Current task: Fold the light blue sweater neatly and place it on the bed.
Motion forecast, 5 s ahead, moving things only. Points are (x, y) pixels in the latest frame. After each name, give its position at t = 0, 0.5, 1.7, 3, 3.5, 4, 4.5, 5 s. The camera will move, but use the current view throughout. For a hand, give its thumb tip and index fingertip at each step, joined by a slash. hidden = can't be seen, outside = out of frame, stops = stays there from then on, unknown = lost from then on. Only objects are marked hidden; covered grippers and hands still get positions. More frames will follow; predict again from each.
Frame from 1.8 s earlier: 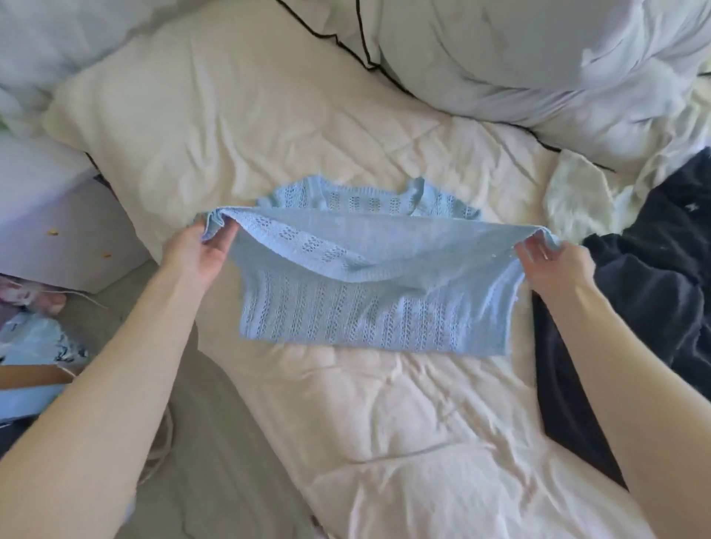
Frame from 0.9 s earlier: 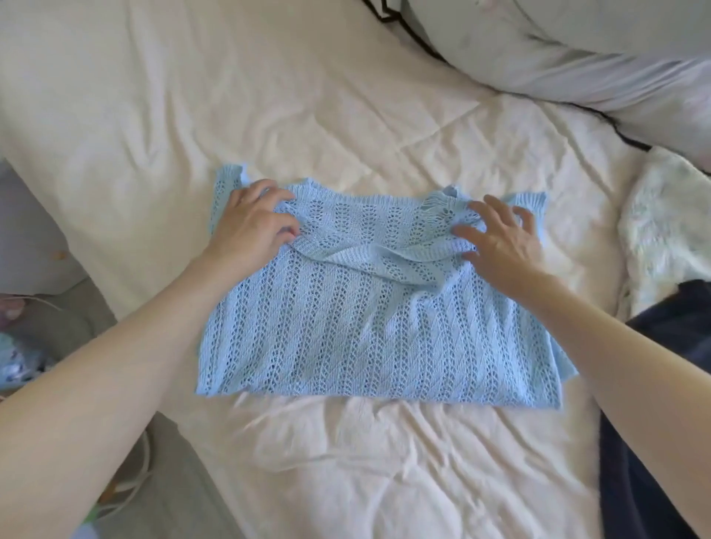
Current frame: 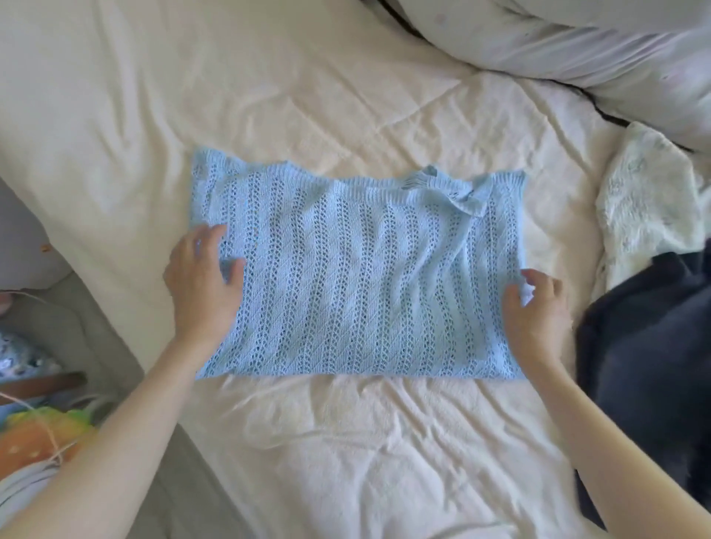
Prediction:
light blue knit sweater: (361, 278) (361, 280) (365, 279) (365, 274) (368, 273) (367, 281) (471, 283) (472, 284)
left hand: (237, 258)/(219, 228) (159, 314)/(161, 318) (178, 163)/(176, 157) (266, 227)/(261, 197) (194, 358)/(211, 371) (185, 335)/(194, 334) (511, 375)/(518, 340) (383, 373)/(415, 344)
right hand: (518, 285)/(527, 271) (572, 317)/(569, 320) (544, 194)/(562, 187) (450, 279)/(457, 246) (339, 370)/(344, 332) (346, 357)/(346, 323) (557, 314)/(530, 320) (549, 345)/(548, 343)

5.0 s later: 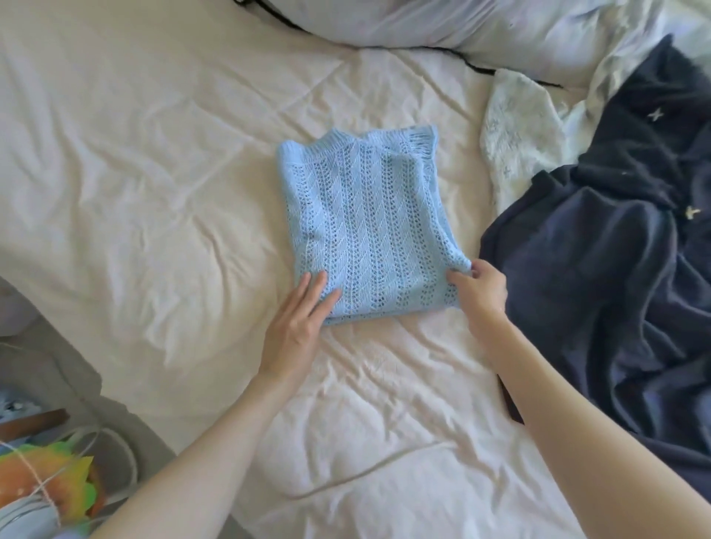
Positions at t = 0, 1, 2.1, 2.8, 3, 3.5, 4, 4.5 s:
light blue knit sweater: (369, 228) (350, 368) (344, 306) (344, 309) (345, 310) (346, 309) (343, 308) (320, 383)
left hand: (300, 318)/(330, 290) (267, 456)/(288, 413) (333, 326)/(328, 290) (253, 302)/(244, 295) (269, 299)/(273, 302) (275, 296)/(273, 312) (270, 293)/(272, 293) (228, 354)/(229, 350)
right hand: (452, 270)/(451, 269) (435, 422)/(443, 419) (349, 306)/(356, 271) (450, 270)/(449, 278) (423, 274)/(423, 288) (409, 279)/(407, 286) (407, 285)/(406, 285) (412, 360)/(411, 361)

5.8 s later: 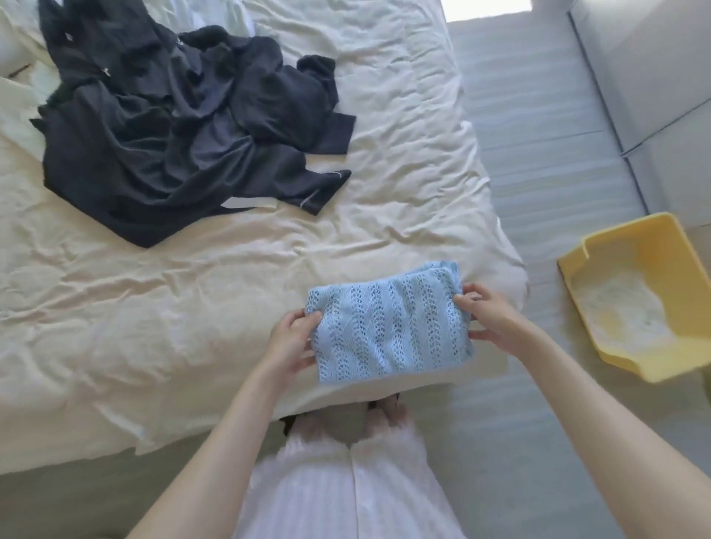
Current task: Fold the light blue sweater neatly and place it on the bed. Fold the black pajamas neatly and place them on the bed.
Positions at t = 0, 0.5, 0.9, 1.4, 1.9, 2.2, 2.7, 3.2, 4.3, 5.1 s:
light blue knit sweater: (389, 326) (445, 254) (446, 205) (443, 213) (443, 208) (438, 203) (408, 172) (436, 186) (459, 195) (459, 195)
left hand: (321, 312)/(319, 313) (391, 273)/(392, 276) (454, 265)/(458, 263) (428, 199)/(415, 197) (487, 254)/(454, 232) (463, 264)/(452, 227) (423, 241)/(425, 200) (464, 222)/(465, 191) (207, 290)/(180, 249) (124, 267)/(120, 241)
right hand: (452, 297)/(452, 297) (498, 203)/(496, 201) (449, 133)/(440, 125) (484, 186)/(496, 199) (468, 184)/(473, 189) (467, 170)/(472, 178) (433, 128)/(431, 125) (468, 159)/(474, 147) (266, 242)/(257, 195) (174, 197)/(155, 164)

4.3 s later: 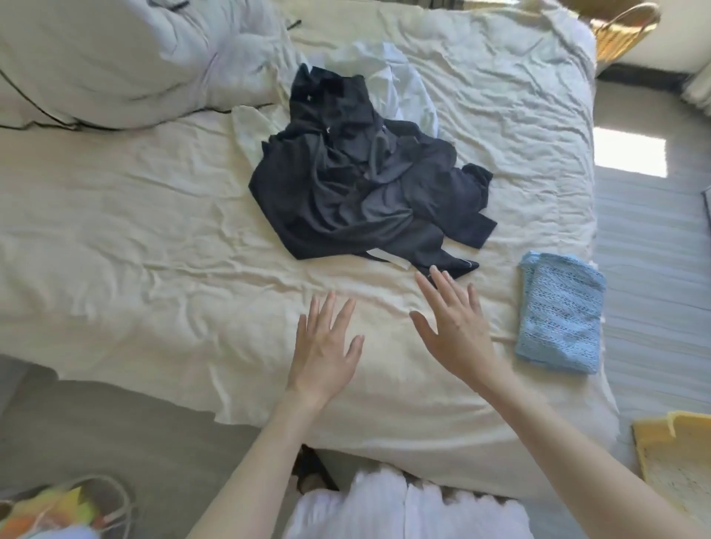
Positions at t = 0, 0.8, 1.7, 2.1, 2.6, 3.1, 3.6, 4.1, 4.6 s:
black pajama shirt with white piping: (339, 200) (339, 200) (306, 217) (305, 239) (314, 248) (309, 244) (309, 248) (310, 255) (311, 254)
left hand: (355, 328)/(347, 290) (267, 270)/(271, 249) (283, 295)/(279, 299) (272, 327)/(284, 323) (257, 300)/(265, 295) (300, 300)/(305, 291) (267, 287)/(275, 285) (322, 277)/(324, 277) (313, 305)/(325, 302)
right hand: (411, 310)/(417, 273) (323, 233)/(321, 204) (311, 279)/(306, 284) (308, 239)/(320, 236) (339, 236)/(335, 239) (329, 282)/(321, 287) (337, 214)/(341, 223) (341, 301)/(330, 305) (353, 273)/(352, 272)

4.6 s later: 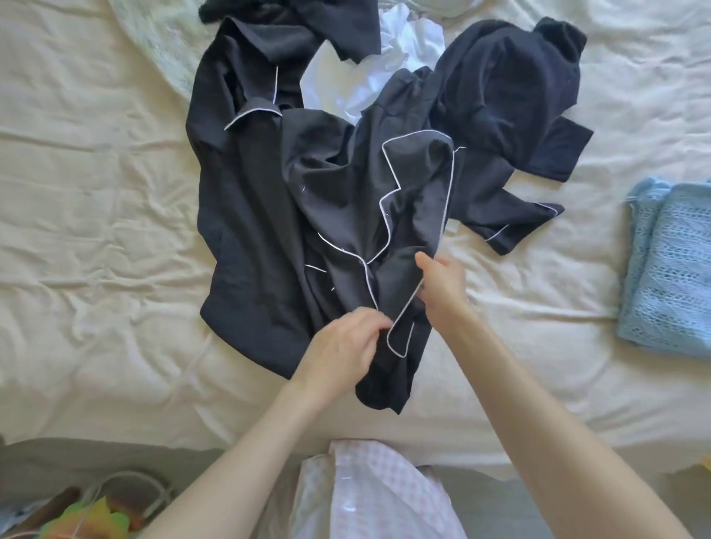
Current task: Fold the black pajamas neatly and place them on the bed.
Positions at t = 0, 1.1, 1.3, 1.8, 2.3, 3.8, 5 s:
black pajama shirt with white piping: (333, 222) hidden hidden hidden hidden outside hidden

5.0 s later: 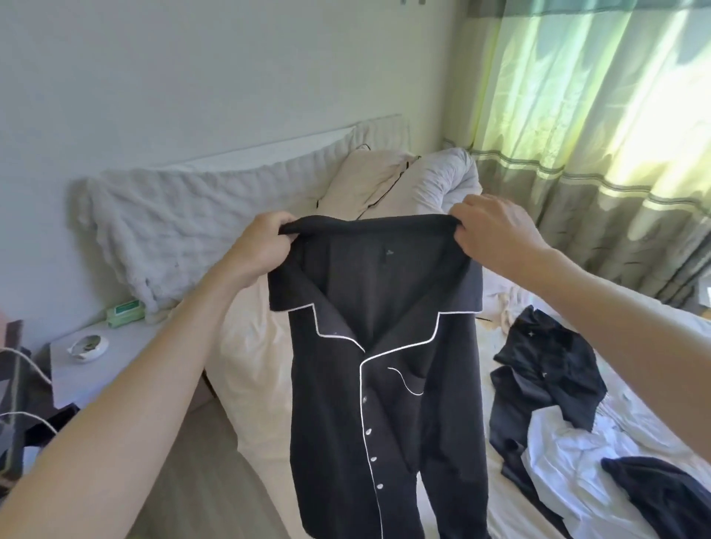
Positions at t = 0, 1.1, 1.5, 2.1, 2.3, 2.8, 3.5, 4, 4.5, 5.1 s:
black pajama shirt with white piping: (383, 383) (390, 347) (399, 348) (402, 366) (387, 363) (359, 377) (330, 414) (348, 446) (358, 445) (335, 441)
left hand: (289, 233)/(297, 243) (304, 190)/(302, 199) (305, 198)/(300, 210) (324, 262)/(338, 238) (325, 229)/(321, 228) (311, 243)/(308, 247) (285, 248)/(279, 254) (338, 316)/(346, 278) (340, 319)/(350, 317) (315, 310)/(335, 303)
right hand: (463, 214)/(462, 219) (471, 173)/(468, 196) (473, 165)/(483, 195) (483, 207)/(481, 232) (479, 212)/(489, 232) (450, 247)/(480, 265) (407, 281)/(431, 311) (363, 317)/(380, 321) (383, 311)/(374, 339) (376, 370)/(356, 365)

